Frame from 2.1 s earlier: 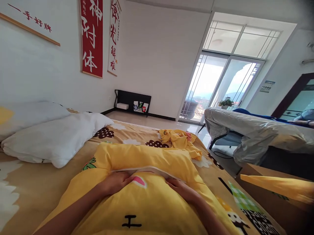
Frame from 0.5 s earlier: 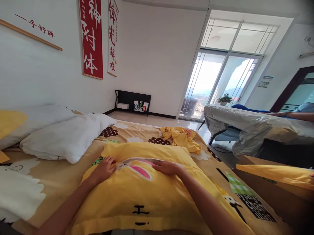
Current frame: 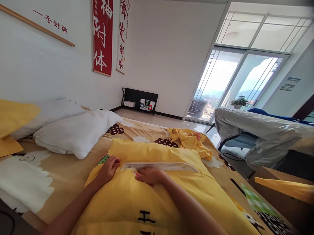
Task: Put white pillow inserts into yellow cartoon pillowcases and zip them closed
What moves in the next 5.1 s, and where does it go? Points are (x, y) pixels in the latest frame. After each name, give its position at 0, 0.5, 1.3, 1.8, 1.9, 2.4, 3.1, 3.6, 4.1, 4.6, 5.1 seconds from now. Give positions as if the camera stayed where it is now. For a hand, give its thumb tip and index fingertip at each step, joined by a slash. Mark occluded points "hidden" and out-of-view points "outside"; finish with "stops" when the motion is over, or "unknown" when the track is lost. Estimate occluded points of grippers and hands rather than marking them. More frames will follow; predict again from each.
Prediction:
yellow bunny pillowcase with pillow inside: (153, 188) (150, 183) (146, 178) (147, 178) (147, 178) (147, 178) (146, 174) (146, 175) (144, 178) (149, 177) (156, 183)
left hand: (120, 163)/(119, 164) (115, 167)/(117, 165) (114, 163)/(115, 166) (114, 163)/(115, 166) (114, 163)/(115, 166) (115, 163)/(113, 165) (113, 164)/(115, 167) (113, 164)/(115, 166) (114, 162)/(115, 165) (115, 154)/(116, 155) (110, 159)/(110, 159)
right hand: (135, 176)/(138, 175) (128, 168)/(128, 169) (124, 171)/(123, 175) (122, 166)/(121, 169) (122, 166)/(121, 169) (122, 165)/(122, 168) (118, 167)/(116, 171) (116, 169)/(115, 170) (135, 160)/(134, 161) (163, 157)/(161, 160) (210, 174)/(207, 177)

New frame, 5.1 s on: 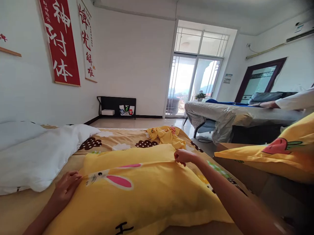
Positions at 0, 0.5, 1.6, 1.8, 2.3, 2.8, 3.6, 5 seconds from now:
yellow bunny pillowcase with pillow inside: (133, 186) (144, 190) (146, 180) (145, 180) (147, 177) (152, 170) (154, 168) (152, 170)
left hand: (79, 178)/(81, 177) (164, 165)/(159, 163) (131, 170)/(124, 175) (122, 173)/(114, 179) (163, 168)/(160, 169) (178, 166)/(178, 167) (180, 169)/(180, 172) (179, 169)/(177, 170)
right hand: (179, 161)/(177, 164) (184, 160)/(184, 165) (177, 173)/(177, 172) (179, 170)/(178, 171) (183, 161)/(182, 163) (180, 172)/(179, 168) (181, 168)/(182, 174) (180, 169)/(178, 174)

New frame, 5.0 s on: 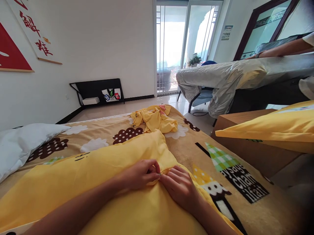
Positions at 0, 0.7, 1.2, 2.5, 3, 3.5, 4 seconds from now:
yellow bunny pillowcase with pillow inside: (113, 192) (113, 189) (113, 190) (110, 194) (111, 198) stops
left hand: (161, 176)/(158, 176) (161, 175)/(159, 176) (162, 175)/(158, 177) (157, 216)/(150, 225) (149, 189)/(149, 191) (151, 189)/(154, 193) (153, 189)/(155, 193)
right hand: (162, 178)/(160, 183) (164, 176)/(163, 184) (164, 176)/(164, 183) (154, 196)/(162, 196) (162, 187)/(162, 194) (167, 187)/(165, 194) (168, 181)/(169, 188)

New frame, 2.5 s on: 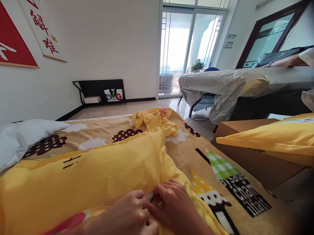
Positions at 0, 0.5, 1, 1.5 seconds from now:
left hand: (153, 224)/(145, 233) (145, 194)/(146, 195) (148, 194)/(150, 198) (150, 194)/(152, 199)
right hand: (151, 202)/(159, 203) (160, 193)/(159, 200) (164, 193)/(163, 201) (166, 187)/(167, 195)

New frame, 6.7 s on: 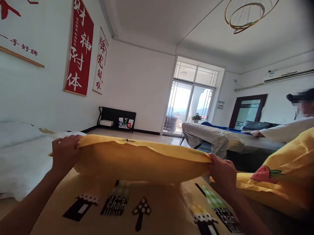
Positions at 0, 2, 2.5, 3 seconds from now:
yellow bunny pillowcase with pillow inside: (140, 159) hidden hidden (123, 200)

